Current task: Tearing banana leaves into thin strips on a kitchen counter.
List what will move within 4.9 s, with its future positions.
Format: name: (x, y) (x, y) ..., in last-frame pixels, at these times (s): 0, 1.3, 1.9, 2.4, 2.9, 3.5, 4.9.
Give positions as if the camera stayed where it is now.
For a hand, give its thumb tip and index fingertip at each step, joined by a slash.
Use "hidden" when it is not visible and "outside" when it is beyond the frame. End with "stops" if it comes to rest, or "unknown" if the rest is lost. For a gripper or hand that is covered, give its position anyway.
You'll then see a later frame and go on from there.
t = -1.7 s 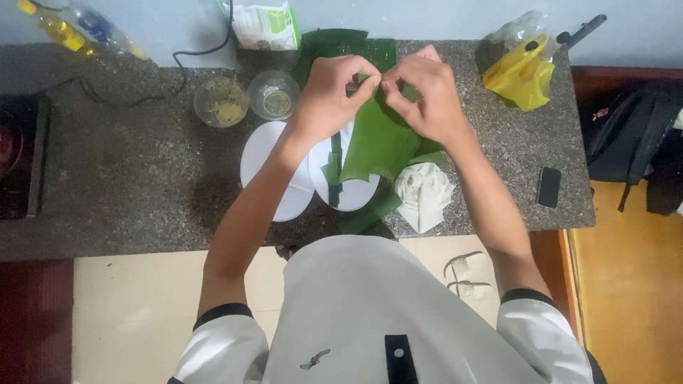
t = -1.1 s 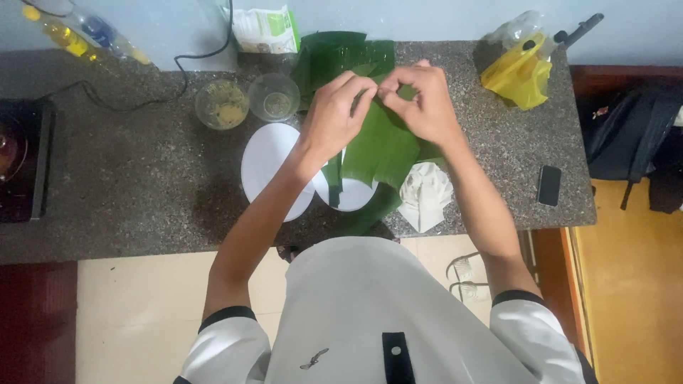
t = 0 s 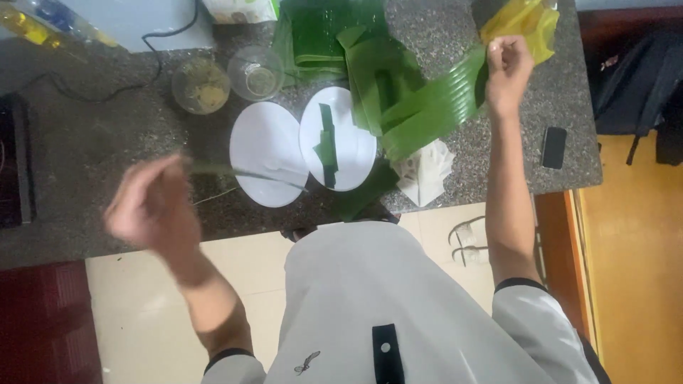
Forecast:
large banana leaf piece: (435, 107) (409, 150) (398, 134) (391, 122) (383, 130) (398, 158) (410, 168)
thin banana leaf strip: (235, 173) (305, 122) stops
left hand: (181, 154)/(172, 157) (386, 164)/(380, 137) (378, 138)/(362, 157) (367, 133)/(362, 149) (366, 147)/(367, 161) (345, 176)/(342, 158) (376, 96)/(379, 88)
right hand: (491, 40)/(492, 47) (428, 70)/(432, 56) (415, 124)/(426, 51) (404, 126)/(408, 76) (409, 116)/(401, 76) (398, 127)/(390, 113) (395, 102)/(405, 126)

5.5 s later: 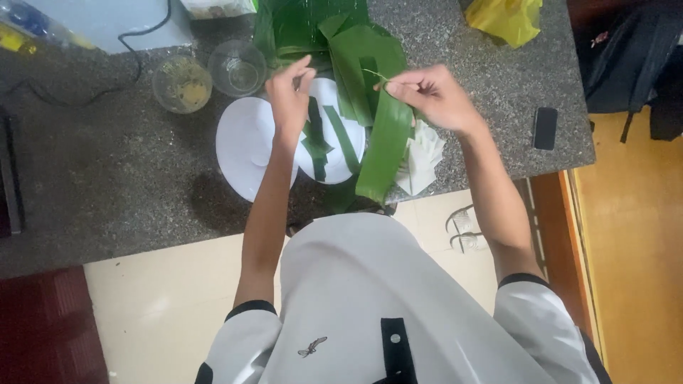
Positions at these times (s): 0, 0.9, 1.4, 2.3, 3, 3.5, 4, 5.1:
large banana leaf piece: (385, 144) (354, 121) (342, 103) (336, 109) (327, 132) (292, 115) (263, 120) (326, 144)
left hand: (312, 72)/(308, 55) (356, 99)/(357, 101) (340, 75)/(337, 83) (315, 80)/(320, 79) (314, 88)/(316, 88) (262, 81)/(269, 79) (224, 73)/(231, 71) (316, 91)/(315, 83)
right hand: (390, 88)/(382, 100) (364, 70)/(362, 78) (349, 59)/(357, 71) (363, 63)/(366, 74) (359, 83)/(359, 92) (377, 94)/(380, 107) (419, 78)/(419, 91) (330, 90)/(329, 92)

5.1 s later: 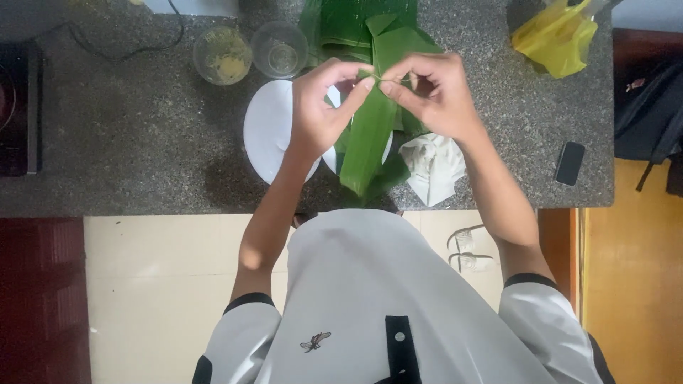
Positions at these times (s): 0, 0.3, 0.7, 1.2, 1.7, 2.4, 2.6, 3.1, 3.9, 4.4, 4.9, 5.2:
large banana leaf piece: (367, 137) (364, 136) (368, 133) (373, 126) (387, 123) (444, 87) (463, 85) (417, 117) (433, 117) (446, 117) (438, 122) (428, 141)
thin banana leaf strip: hidden hidden hidden hidden hidden (233, 84) (296, 115) (385, 119) (356, 140) hidden hidden hidden
left hand: (371, 81)/(372, 73) (376, 80)/(376, 81) (375, 75)/(376, 79) (379, 67)/(382, 70) (388, 77)/(392, 79) (162, 69)/(169, 66) (268, 83)/(261, 76) (417, 88)/(413, 78) (358, 84)/(342, 80) (437, 120)/(441, 103) (437, 101)/(443, 74) (447, 128)/(461, 86)
right hand: (380, 83)/(380, 86) (383, 80)/(377, 84) (384, 76)/(383, 84) (385, 73)/(390, 79) (406, 64)/(405, 74) (506, 48)/(495, 49) (480, 46)/(475, 48) (413, 70)/(419, 78) (496, 48)/(443, 54) (532, 38)/(454, 17) (521, 34)/(469, 18) (526, 32)/(493, 80)

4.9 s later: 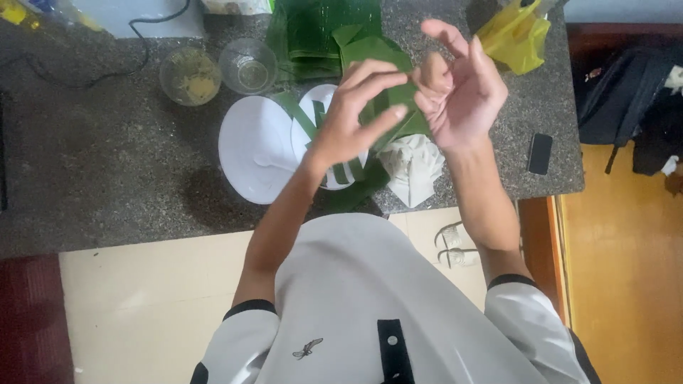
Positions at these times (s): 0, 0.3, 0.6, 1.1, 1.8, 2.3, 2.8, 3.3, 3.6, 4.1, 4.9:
large banana leaf piece: (406, 128) (399, 146) (375, 157) (348, 148) (310, 149) (316, 124) (328, 132) (350, 140) (346, 135) (355, 137) (360, 148)
left hand: (403, 107)/(407, 81) (417, 132)/(425, 91) (409, 115)/(407, 115) (381, 107)/(381, 103) (371, 101)/(372, 102) (314, 73)/(317, 68) (322, 81)/(324, 71) (343, 89)/(344, 80) (337, 88)/(340, 82) (355, 94)/(347, 96) (344, 87)/(355, 95)
right hand: (473, 40)/(423, 27) (477, 37)/(453, 84) (443, 67)/(418, 82) (394, 100)/(387, 97) (389, 109)/(381, 116) (385, 140)/(378, 147) (390, 141)/(402, 85) (364, 92)/(360, 93) (357, 92)/(357, 96) (355, 97)/(355, 100) (366, 88)/(361, 95)

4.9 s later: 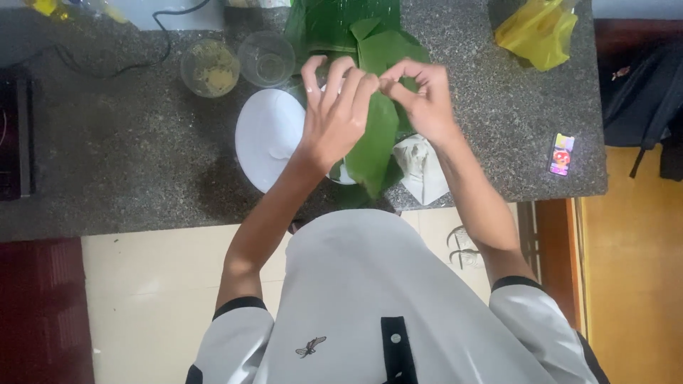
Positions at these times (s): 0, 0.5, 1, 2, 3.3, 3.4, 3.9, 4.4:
large banana leaf piece: (375, 141) (435, 88) (396, 114) (347, 128) hidden hidden hidden hidden
short banana leaf piece: (371, 182) (371, 182) (371, 182) (371, 182) (445, 108) (441, 104) (400, 133) (374, 151)
left hand: (361, 78)/(371, 86) (275, 146)/(279, 141) (378, 108)/(379, 95) (348, 84)/(348, 83) (353, 163)/(355, 162) (362, 160)/(366, 160) (357, 135)/(355, 132) (382, 151)/(384, 136)
right hand: (382, 81)/(377, 87) (442, 64)/(432, 66) (402, 67)/(403, 71) (399, 141)/(393, 129) (457, 146)/(458, 143) (459, 144)/(461, 138) (449, 161)/(450, 151) (388, 155)/(388, 151)

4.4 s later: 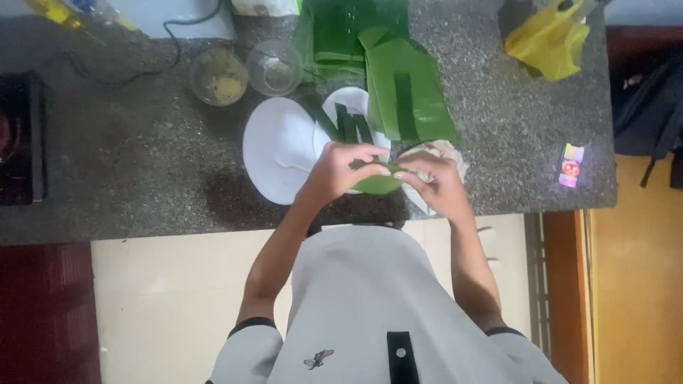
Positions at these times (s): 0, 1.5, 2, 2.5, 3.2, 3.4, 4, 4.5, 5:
short banana leaf piece: (380, 179) (377, 174) (373, 190) (291, 166) (337, 160) (341, 163) (348, 171) (354, 176) (348, 174)
thin banana leaf strip: hidden hidden hidden (451, 140) (367, 133) hidden hidden hidden hidden
left hand: (388, 170)/(389, 154) (375, 151)/(380, 148) (375, 167)/(384, 166) (248, 153)/(253, 148) (310, 124)/(320, 113) (314, 127)/(329, 115) (338, 136)/(342, 132) (344, 137)/(347, 136) (349, 138)/(353, 138)
right hand: (393, 172)/(393, 168) (382, 150)/(379, 153) (396, 141)/(395, 139) (493, 111)/(490, 113) (361, 104)/(363, 92) (346, 125)/(338, 122) (353, 135)/(345, 135) (360, 136)/(352, 135) (359, 135)/(353, 137)

